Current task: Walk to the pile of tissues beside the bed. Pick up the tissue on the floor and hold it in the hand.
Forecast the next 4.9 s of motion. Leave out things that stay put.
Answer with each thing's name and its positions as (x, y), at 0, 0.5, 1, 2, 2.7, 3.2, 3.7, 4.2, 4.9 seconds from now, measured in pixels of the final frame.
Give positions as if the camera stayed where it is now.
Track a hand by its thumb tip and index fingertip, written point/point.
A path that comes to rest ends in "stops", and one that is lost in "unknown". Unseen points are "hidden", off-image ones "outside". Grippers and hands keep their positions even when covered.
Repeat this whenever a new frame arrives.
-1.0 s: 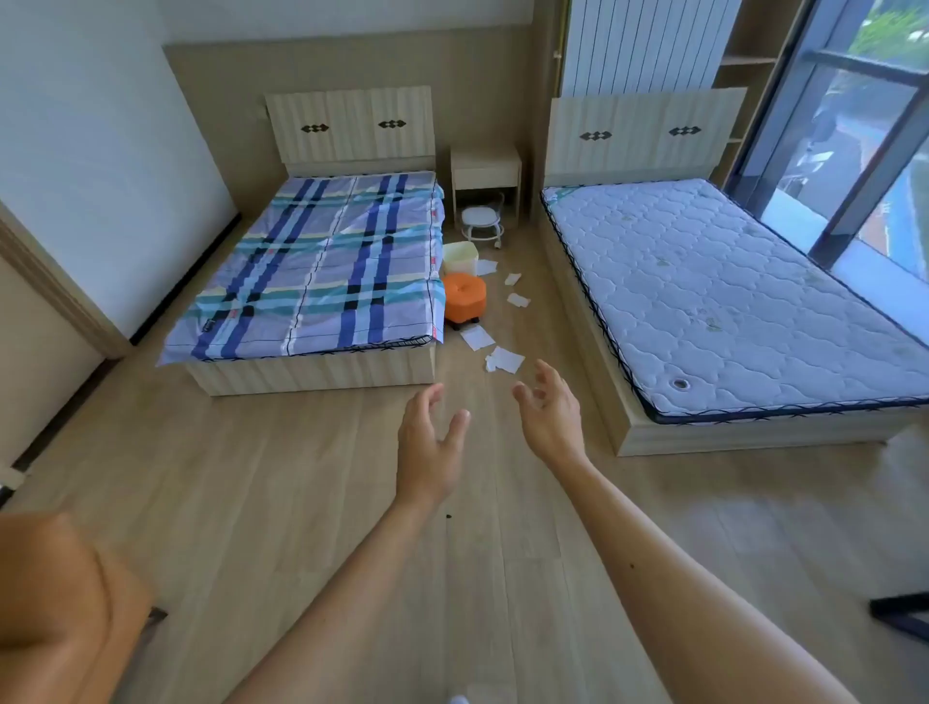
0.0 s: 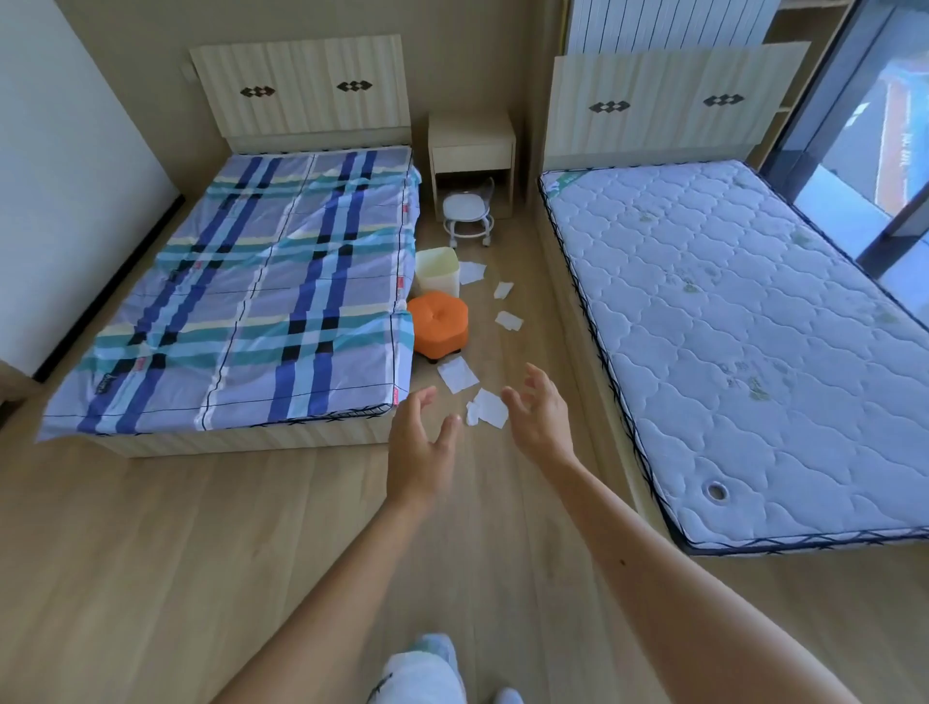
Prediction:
white tissue: (470, 271) (470, 271) (470, 271) (470, 271) (470, 271) (470, 271) (474, 286) (485, 290) (485, 278)
left hand: (455, 413)/(438, 388) (471, 269)/(462, 259) (482, 215)/(472, 210) (465, 213)/(459, 212) (481, 275)/(476, 269) (482, 282)/(476, 278) (483, 283)/(474, 279) (477, 286)/(479, 284) (486, 279)/(487, 282)
right hand: (506, 388)/(524, 365) (509, 270)/(528, 263) (516, 216)/(526, 212) (485, 220)/(489, 219) (482, 273)/(483, 267) (477, 287)/(476, 280) (485, 279)/(483, 277) (498, 286)/(498, 283) (490, 283)/(491, 283)

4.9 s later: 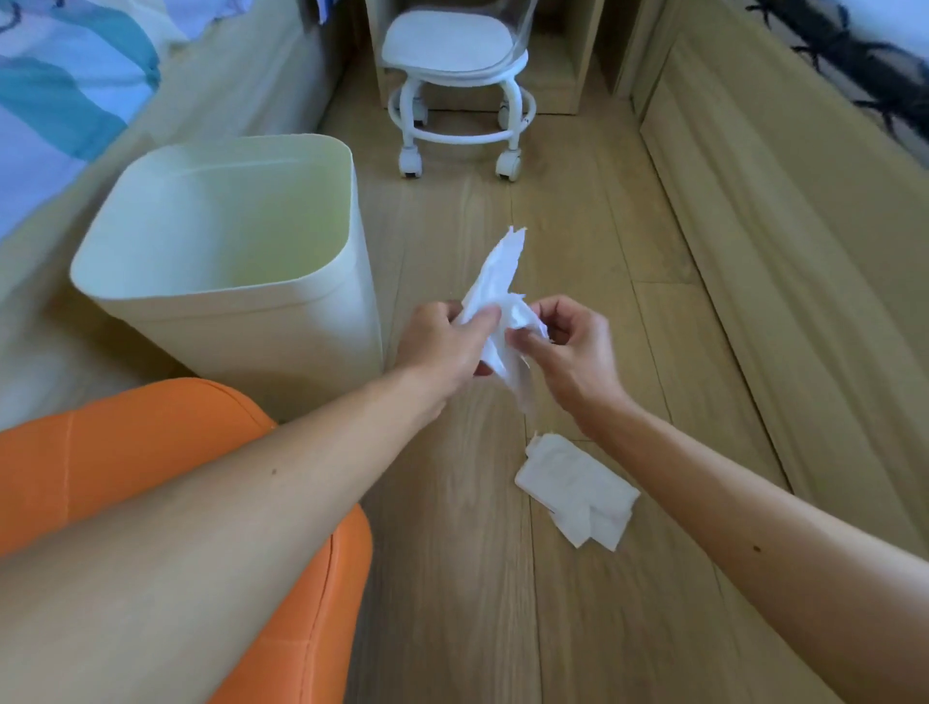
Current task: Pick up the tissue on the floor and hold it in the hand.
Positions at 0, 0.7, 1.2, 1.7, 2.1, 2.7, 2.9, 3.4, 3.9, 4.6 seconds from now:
white tissue: (493, 290) (522, 349) (518, 400) (479, 510) (374, 602) outside outside outside outside outside
folded white tissue: (578, 491) (578, 491) (576, 582) (581, 676) outside hidden hidden hidden hidden hidden
left hand: (496, 314)/(501, 329) (493, 374)/(493, 368) (472, 534)/(455, 536) outside/(433, 654) outside outside outside outside outside outside
right hand: (515, 334)/(522, 336) (591, 484)/(560, 454) (597, 572)/(583, 560) outside outside outside outside outside outside outside

